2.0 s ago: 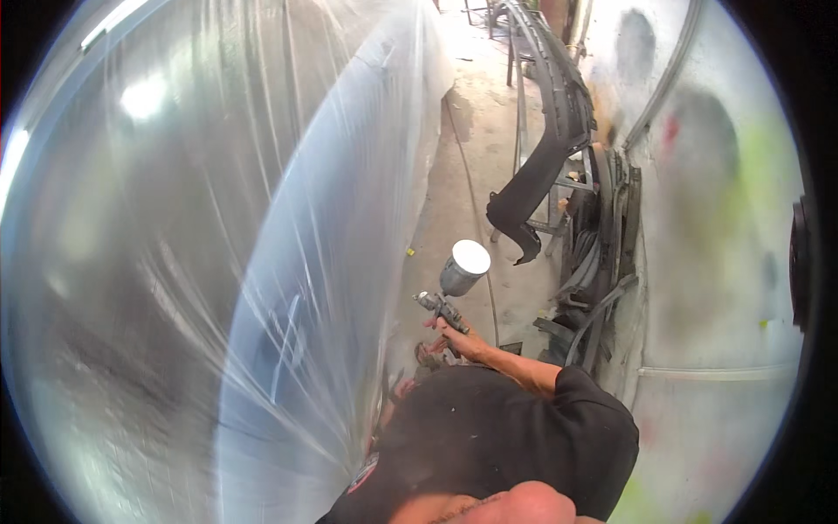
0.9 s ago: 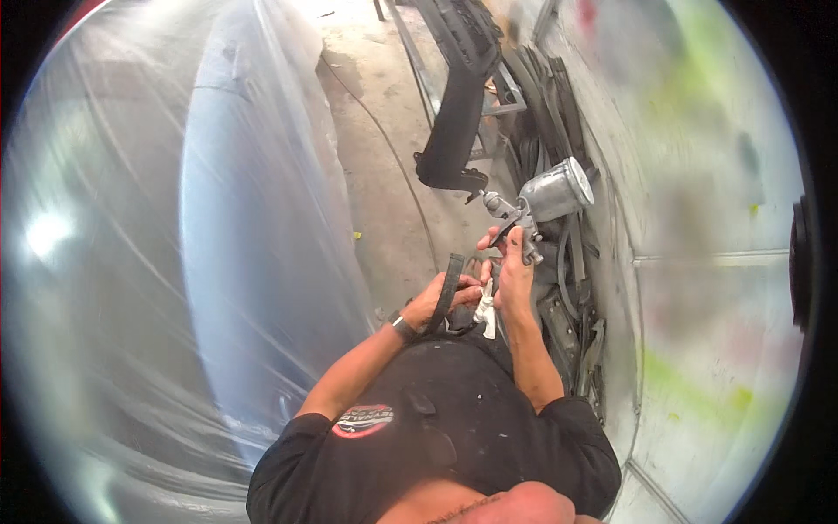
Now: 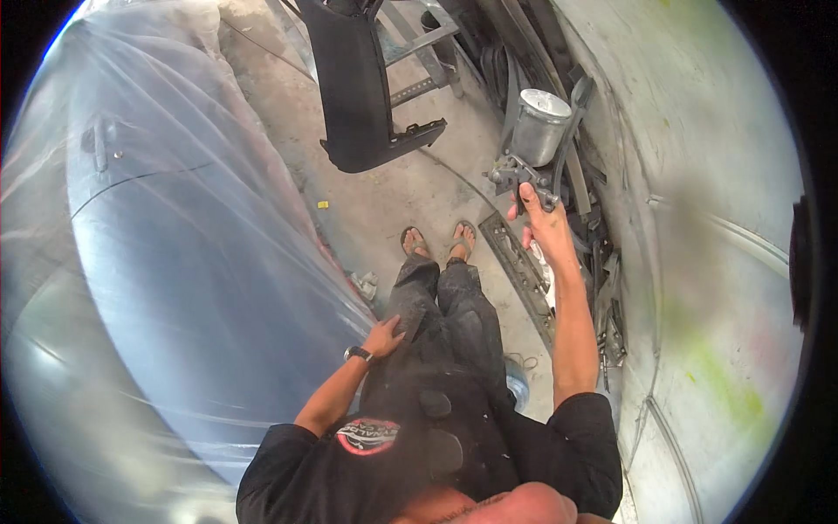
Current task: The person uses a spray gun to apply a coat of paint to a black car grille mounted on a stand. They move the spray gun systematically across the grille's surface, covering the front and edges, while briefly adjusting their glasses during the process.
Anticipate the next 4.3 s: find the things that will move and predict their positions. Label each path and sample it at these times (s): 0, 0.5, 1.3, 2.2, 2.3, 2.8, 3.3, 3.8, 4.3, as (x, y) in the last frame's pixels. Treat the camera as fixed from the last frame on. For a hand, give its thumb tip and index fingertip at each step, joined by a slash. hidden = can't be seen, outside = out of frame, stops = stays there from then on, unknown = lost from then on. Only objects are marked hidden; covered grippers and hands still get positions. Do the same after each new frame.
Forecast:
metal spray gun with paint cup: (530, 157) (520, 129) (500, 155) (502, 158) (504, 161) (497, 150) (509, 153) (500, 128) (488, 139)
long rubber air hose: (524, 262) (500, 230) (477, 203) (478, 207) (477, 205) (474, 208) (478, 208) (504, 244) (496, 242)
left hand: (402, 333)/(397, 315) (414, 300)/(403, 280) (390, 217)/(383, 211) (408, 205)/(400, 198) (408, 205)/(401, 198) stops
right hand: (526, 181)/(516, 203) (521, 146)/(512, 166) (503, 168)/(490, 173) (504, 173)/(491, 175) (508, 178)/(491, 178) (498, 158)/(487, 162) (520, 169)/(499, 170) (504, 131)/(496, 140) (500, 152)/(484, 150)

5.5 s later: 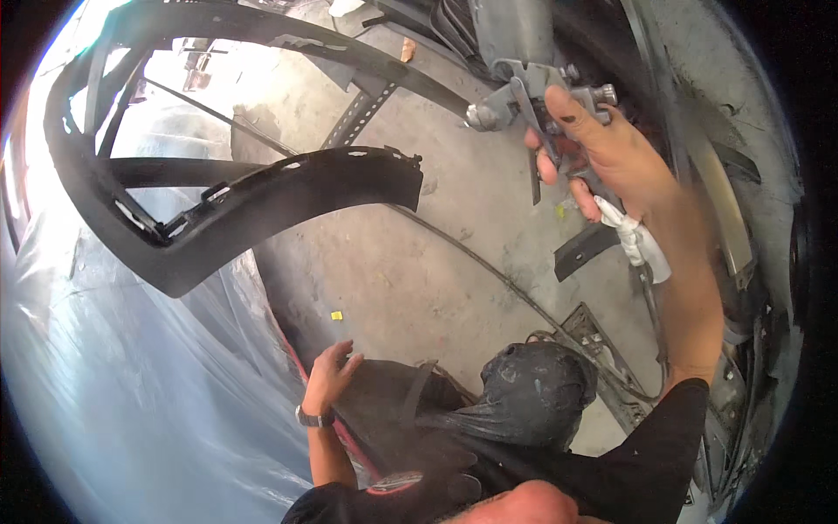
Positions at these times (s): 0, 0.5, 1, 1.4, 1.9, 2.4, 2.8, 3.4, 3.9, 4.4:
metal spray gun with paint cup: (526, 85) (539, 130) (300, 95) (202, 321) (353, 321) (442, 325) (494, 286) (429, 326) (294, 389) (145, 424)
long rubber air hose: (635, 393) (632, 409) outside (335, 454) (396, 443) (429, 408) (470, 351) (388, 317) (298, 367) (249, 427)
left hand: (360, 357)/(349, 344) (376, 357)/(367, 342) (425, 340)/(421, 318) (459, 362)/(459, 335) (458, 435)/(473, 403) (436, 446)/(437, 429) (430, 435)/(431, 423) (373, 510)/(388, 487) (337, 516)/(346, 509) (355, 496)/(363, 485)
right hand: (547, 87)/(539, 146) (557, 153)/(553, 195) (357, 133)/(412, 217) outside/(310, 375) (372, 467)/(410, 362) (444, 368)/(452, 334) (490, 297)/(483, 300) (403, 340)/(420, 320) (291, 415)/(323, 365) (174, 489)/(226, 423)

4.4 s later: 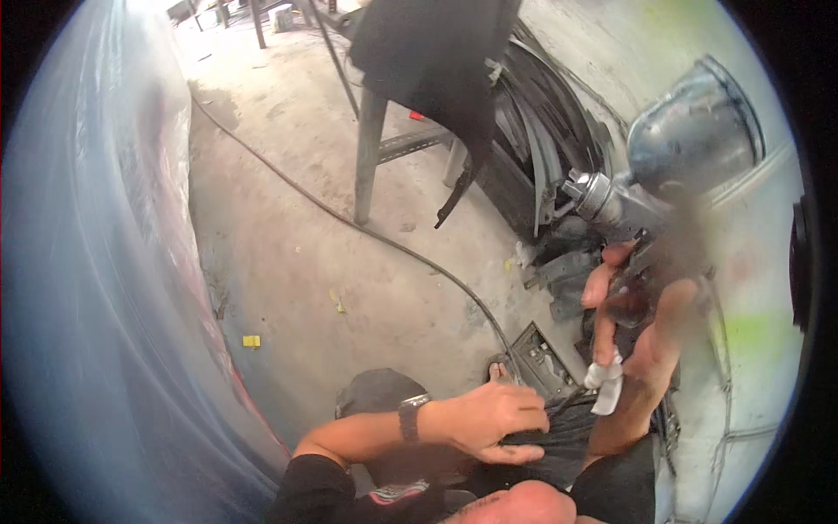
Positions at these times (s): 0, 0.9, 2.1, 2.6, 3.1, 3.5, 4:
metal spray gun with paint cup: (661, 190) (719, 139) (699, 140) hidden (646, 129) (664, 47) (639, 82)
long rubber air hose: (504, 347) (548, 437) (645, 456) (616, 404) (636, 366) (616, 356) (684, 209)
left hand: (533, 456)/(541, 429) (356, 130)/(365, 130) (527, 388)/(518, 371) (500, 387)/(491, 367) (490, 377)/(480, 360) (477, 371)/(464, 357) (424, 407)/(406, 398)
right hand: (700, 290)/(605, 256) (746, 212)/(679, 194) (756, 272)/(718, 214) unknown

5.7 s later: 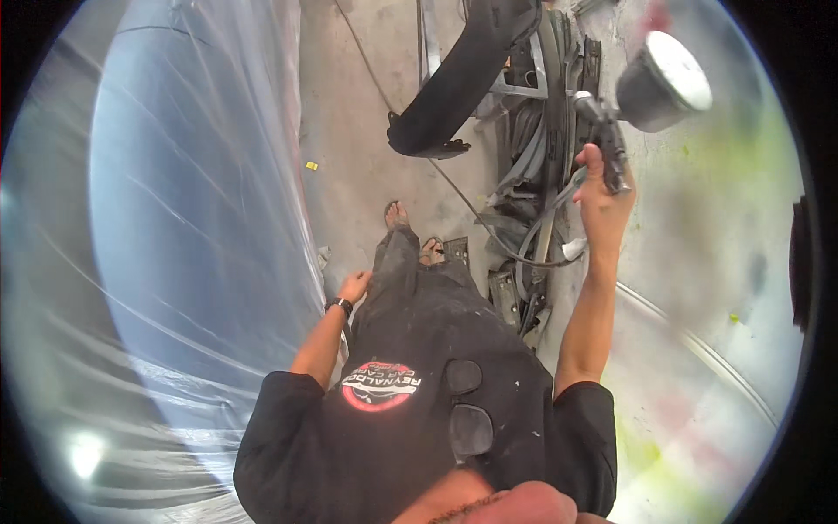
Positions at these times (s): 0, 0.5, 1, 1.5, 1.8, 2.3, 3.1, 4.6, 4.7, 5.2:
metal spray gun with paint cup: (626, 115) (474, 128) (680, 56) (693, 37) (627, 62) (622, 62) (550, 130) outside outside (629, 9)
long rubber air hose: (511, 255) (488, 268) (507, 228) (540, 227) (540, 253) (520, 245) (457, 289) (558, 163) (565, 143) (584, 153)
left hand: (370, 271)/(369, 279) (362, 257)/(363, 264) (470, 221)/(480, 203) (457, 229)/(446, 236) (442, 245)/(422, 249) (427, 255)/(406, 270) (394, 271)/(378, 286) (447, 171)/(420, 167) (455, 151)/(428, 150) (487, 129)/(453, 129)
right hand: (583, 151)/(584, 154) (471, 176)/(481, 170) (678, 71)/(632, 52) (689, 45)/(671, 47) (633, 85)/(619, 95) (620, 83)/(608, 90) (560, 157)/(551, 160) (618, 4)/(618, 18) outside/(618, 3) (636, 27)/(633, 37)

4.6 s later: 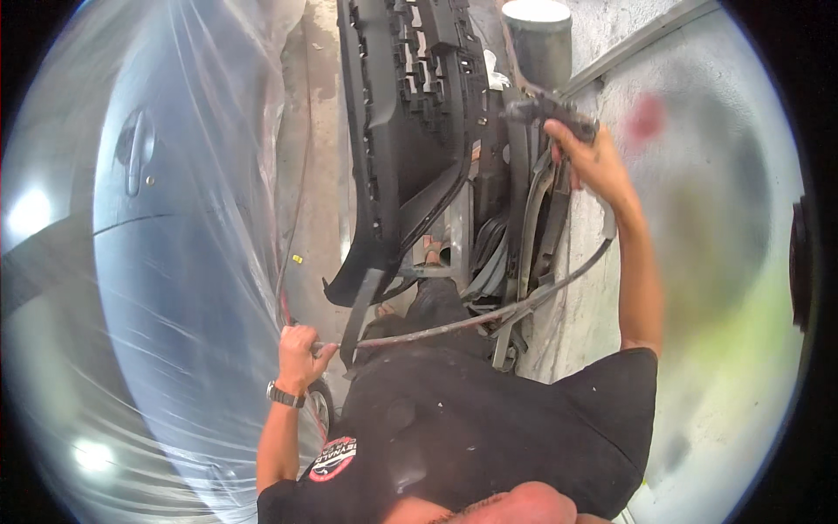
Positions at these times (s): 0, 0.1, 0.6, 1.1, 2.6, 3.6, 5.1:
metal spray gun with paint cup: (543, 92) (558, 61) (584, 105) (599, 120) (539, 152) outside outside
long rubber air hose: (458, 325) (465, 308) (479, 325) (481, 319) (462, 334) (444, 175) (462, 163)
left hand: (336, 347)/(314, 346) (335, 341)/(311, 343) (348, 336)/(316, 341) (341, 334)/(308, 343) (336, 338)/(302, 345) (316, 300)/(296, 323) (325, 257)/(298, 284)
right hand: (548, 123)/(553, 140) (558, 87)/(561, 107) (587, 141)/(585, 151) (596, 145)/(589, 159) (548, 203)/(542, 198) outside outside

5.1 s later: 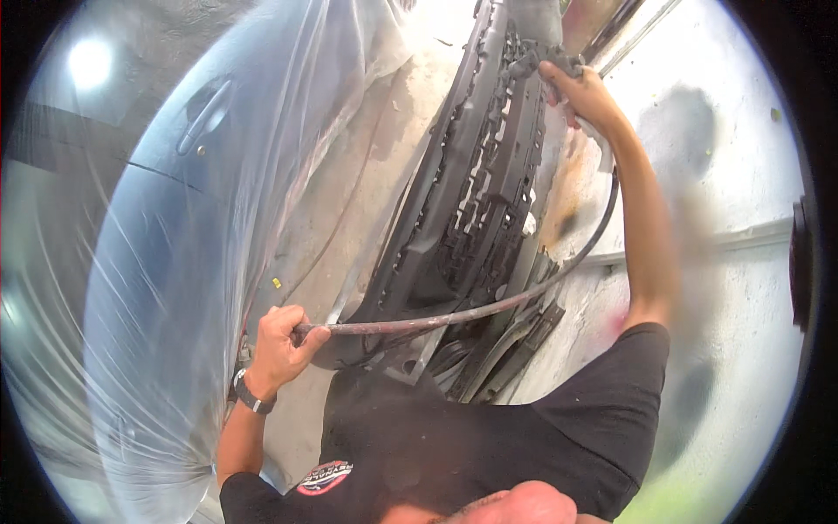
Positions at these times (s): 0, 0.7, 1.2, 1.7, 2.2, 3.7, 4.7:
metal spray gun with paint cup: (540, 50) (585, 81) (569, 178) (575, 172) (529, 282) (584, 123) (597, 82)
long rubber air hose: (465, 314) (467, 293) (426, 359) (416, 340) (423, 410) (472, 335) (510, 275)
left hand: (331, 333)/(297, 338) (316, 318)/(288, 331) (313, 346)/(290, 352) (289, 325)/(268, 344) (337, 348)/(301, 353) (317, 342)/(303, 345) (384, 328)/(351, 324)
right hand: (542, 65)/(551, 86) (580, 99)/(573, 111) (572, 192)/(560, 190) (574, 180)/(560, 183) (541, 327)/(534, 310) (573, 138)/(577, 153) (593, 93)/(594, 108)

